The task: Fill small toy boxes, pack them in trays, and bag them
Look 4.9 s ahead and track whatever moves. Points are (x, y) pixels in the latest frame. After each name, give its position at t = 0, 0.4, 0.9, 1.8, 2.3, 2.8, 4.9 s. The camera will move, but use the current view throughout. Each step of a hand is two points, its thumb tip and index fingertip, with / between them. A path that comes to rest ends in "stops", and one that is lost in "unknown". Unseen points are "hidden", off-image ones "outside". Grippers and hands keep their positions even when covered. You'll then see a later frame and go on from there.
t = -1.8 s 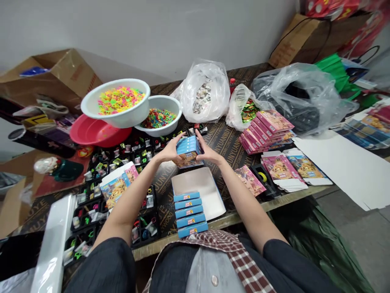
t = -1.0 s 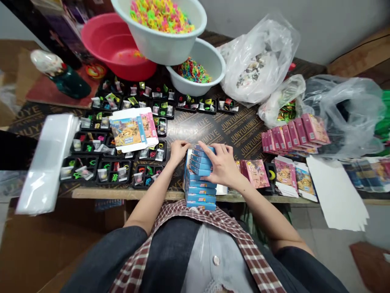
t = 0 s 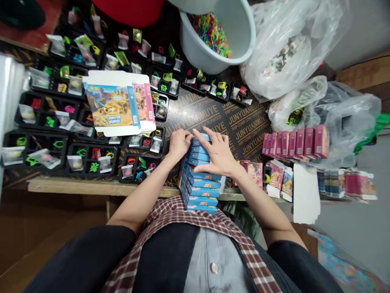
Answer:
stack of blue toy boxes: (201, 151) (205, 148) (208, 138) (214, 118) stops
printed cardboard display tray: (205, 174) (209, 168) (211, 161) (216, 149) stops
small pile of pink toy boxes: (251, 173) (251, 173) (251, 173) (249, 170) (243, 153) (245, 157) hidden
handful of pink toy boxes: (318, 141) (318, 141) (318, 141) (320, 139) (327, 136) (252, 145) hidden
left hand: (190, 135)/(192, 138) (186, 123)/(194, 125) unknown
right hand: (189, 169)/(192, 130) (246, 166)/(239, 145) unknown

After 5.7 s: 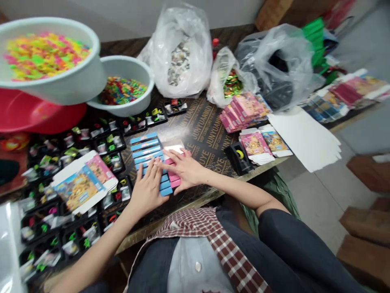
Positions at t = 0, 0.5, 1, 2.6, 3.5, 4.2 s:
small pile of pink toy boxes: (175, 180) (183, 176) stops
handful of pink toy boxes: (172, 165) (180, 160) stops
stack of pink toy boxes: (245, 110) (242, 109) (241, 110) (224, 115) (212, 120) (208, 124)
left hand: (169, 193)/(164, 160) (221, 129)/(213, 118) (238, 108)/(231, 118) (228, 109)/(226, 114) (216, 116)/(209, 110) (212, 120)/(206, 117)
right hand: (172, 193)/(155, 163) (268, 96)/(264, 95) (251, 105)/(251, 101) unknown

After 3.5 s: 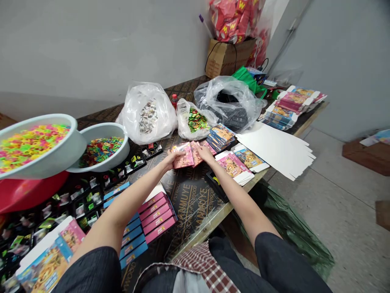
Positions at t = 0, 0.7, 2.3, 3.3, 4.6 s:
stack of pink toy boxes: (186, 155) (182, 161) (185, 166) (181, 174) (146, 216)
left hand: (185, 152)/(180, 148) (183, 157)/(178, 154) (183, 181)/(189, 151) (178, 183)/(181, 154) (113, 220)/(122, 222)
right hand: (193, 145)/(195, 151) (189, 148)/(193, 144) (202, 169)/(198, 162) (187, 162)/(185, 154) (160, 228)/(145, 192)

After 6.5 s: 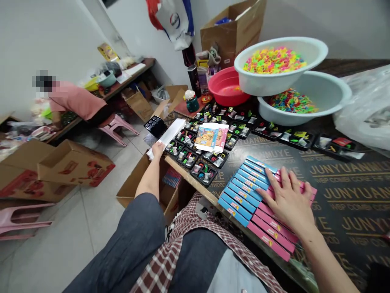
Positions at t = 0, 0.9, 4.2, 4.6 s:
clear plastic packaging bag: (168, 137) (188, 143) (284, 163) (284, 158)
left hand: (164, 141)/(162, 141) (163, 95)/(174, 101) (242, 164)/(237, 163) (261, 150)/(258, 141)
right hand: (258, 187)/(265, 169) (220, 184)/(238, 150) unknown

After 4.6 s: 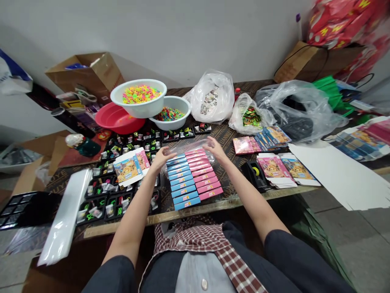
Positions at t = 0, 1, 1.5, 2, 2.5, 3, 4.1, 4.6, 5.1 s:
printed cardboard display tray: (193, 178) (193, 178) (193, 178) (193, 178) (193, 178) (193, 178) (211, 188) (208, 183) (209, 190)
clear plastic packaging bag: (188, 150) (199, 214) (198, 194) (198, 194) (198, 196) (198, 200) (206, 174) (209, 174) (203, 174)
left hand: (174, 154)/(169, 149) (186, 264)/(197, 262) unknown
right hand: (203, 147)/(205, 141) (234, 226)/(229, 224) (236, 219)/(244, 204) (224, 206)/(234, 190) (224, 198)/(221, 196) (226, 196)/(223, 197) (282, 155)/(287, 153) (214, 198)/(221, 203) (211, 169)/(202, 156)

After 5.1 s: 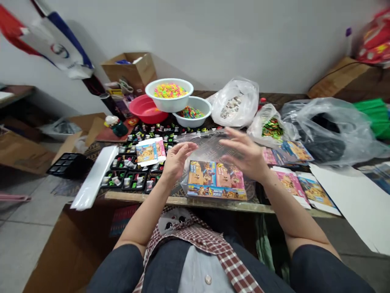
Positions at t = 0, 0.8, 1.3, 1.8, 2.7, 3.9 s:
printed cardboard display tray: (216, 180) (216, 180) (216, 180) (216, 180) (210, 178) (213, 163)
clear plastic packaging bag: (213, 163) (211, 172) (215, 172) (219, 172) (214, 174) (214, 166)
right hand: (221, 159)/(216, 146) (188, 127)/(188, 132) (378, 251)/(336, 241) (334, 211)/(340, 197) (222, 176)/(217, 179) (209, 182)/(205, 183)

